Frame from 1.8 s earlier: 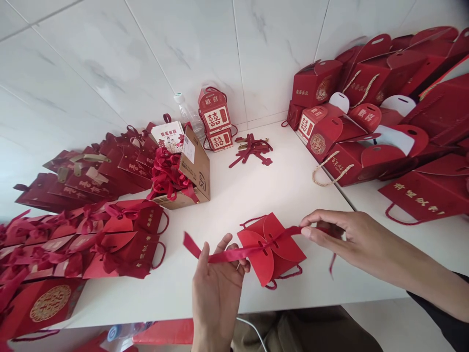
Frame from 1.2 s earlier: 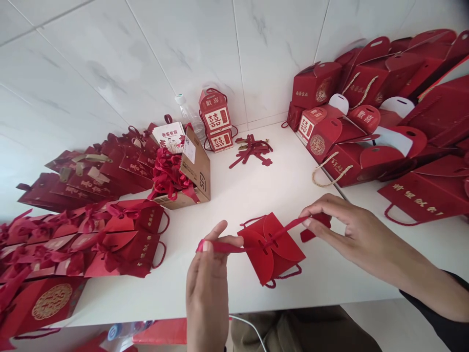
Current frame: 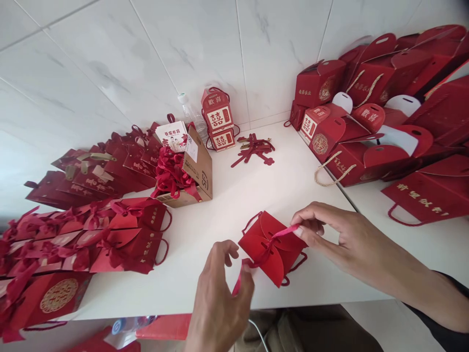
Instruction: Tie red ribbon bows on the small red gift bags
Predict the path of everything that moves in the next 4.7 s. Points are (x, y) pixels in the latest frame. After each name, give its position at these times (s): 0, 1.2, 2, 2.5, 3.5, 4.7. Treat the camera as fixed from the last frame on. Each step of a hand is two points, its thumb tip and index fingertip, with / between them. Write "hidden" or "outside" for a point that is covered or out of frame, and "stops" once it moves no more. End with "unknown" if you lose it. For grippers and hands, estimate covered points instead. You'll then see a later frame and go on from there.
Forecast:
left hand: (243, 260)/(241, 257) (231, 248)/(243, 251) (231, 236)/(235, 228) (230, 261)/(240, 236) (240, 230)/(249, 243) (238, 239)/(242, 226)

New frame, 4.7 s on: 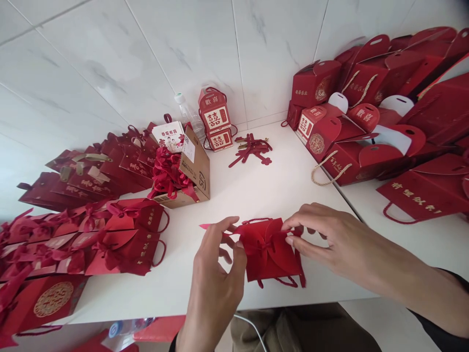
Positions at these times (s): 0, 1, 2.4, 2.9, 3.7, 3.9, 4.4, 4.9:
small red gift bag with cord handles: (270, 249) (271, 249) (272, 248) (275, 250) (274, 253) (278, 255) stops
red satin ribbon: (262, 243) (263, 245) (266, 241) (266, 242) (265, 244) (268, 241) (269, 234) (267, 235)
left hand: (236, 239)/(240, 226) (231, 253)/(244, 247) (269, 232)/(271, 245) (270, 238)/(262, 236) (273, 234)/(281, 245) (272, 243)/(288, 249) (274, 232)/(280, 259) (267, 229)/(276, 253)
right hand: (291, 232)/(285, 233) (290, 226)/(284, 233) (277, 243)/(278, 252) (272, 239)/(266, 245) (284, 251)/(265, 254) (278, 240)/(264, 241) (280, 233)/(264, 229) (276, 238)/(269, 232)

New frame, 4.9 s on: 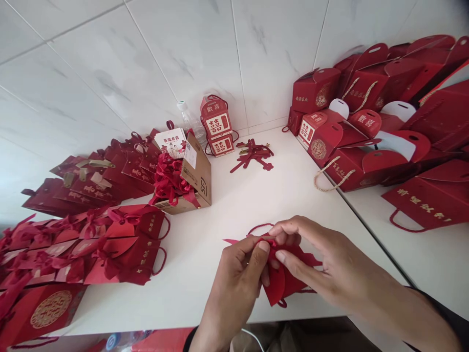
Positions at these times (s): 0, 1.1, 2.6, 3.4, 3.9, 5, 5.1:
small red gift bag with cord handles: (283, 269) (281, 265) (281, 260) (282, 260) (280, 257) (281, 261) (281, 261)
red satin ribbon: (270, 244) (269, 244) (270, 255) (271, 248) (273, 251) stops
left hand: (270, 238)/(279, 263) (269, 240)/(276, 248) (261, 257)/(266, 248) (260, 261)/(272, 254) (255, 266)/(263, 258) (254, 264)/(257, 260) (253, 263)/(257, 259)
right hand: (280, 248)/(272, 241) (281, 250)/(275, 257) (280, 242)/(271, 248) (284, 240)/(285, 250) (291, 233)/(293, 238) (294, 243)/(285, 240) (294, 243)/(285, 241)

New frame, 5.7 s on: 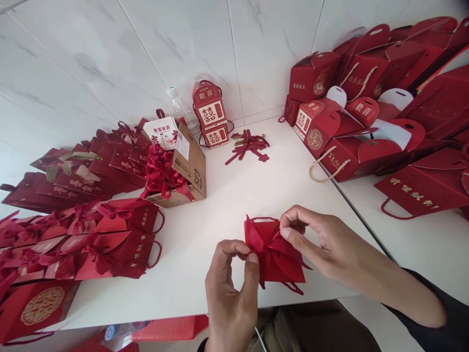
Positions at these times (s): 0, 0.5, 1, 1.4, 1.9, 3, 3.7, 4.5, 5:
small red gift bag with cord handles: (274, 251) (274, 255) (274, 255) (274, 258) (274, 254) (272, 256) (275, 261) stops
red satin ribbon: (266, 245) (265, 248) (265, 251) (266, 253) (266, 250) (263, 253) (264, 260) (271, 256) (271, 257)
left hand: (250, 249)/(249, 254) (254, 255)/(244, 238) (251, 262)/(245, 241) (253, 261)/(248, 242) (248, 250)/(242, 237) (245, 256)/(252, 259) (252, 261)/(252, 261) (253, 269)/(259, 268) (251, 270)/(262, 273)
right hand: (281, 227)/(287, 239) (281, 229)/(279, 232) (279, 230)/(276, 236) (279, 228)/(284, 239) (281, 228)/(285, 235) (283, 232)/(282, 238) (281, 240)/(276, 226) (288, 242)/(286, 241) (283, 239)/(287, 248)

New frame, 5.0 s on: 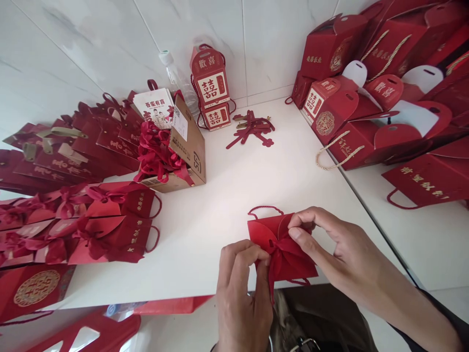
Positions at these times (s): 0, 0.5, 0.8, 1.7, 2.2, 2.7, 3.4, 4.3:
red satin ribbon: (277, 244) (277, 243) (278, 242) (275, 238) (277, 239) (281, 234) (283, 236) (282, 239)
left hand: (255, 257)/(267, 261) (242, 258)/(248, 265) (253, 255)/(251, 249) (258, 258)/(255, 247) (247, 249)/(247, 256) (231, 245)/(232, 257) (267, 246)/(277, 241) (256, 255)/(262, 241)
right hand: (291, 227)/(293, 236) (295, 222)/(298, 233) (295, 223)/(297, 231) (306, 230)/(309, 237) (310, 218)/(313, 231) (324, 212)/(332, 231) (333, 203)/(323, 218) (290, 224)/(287, 223)

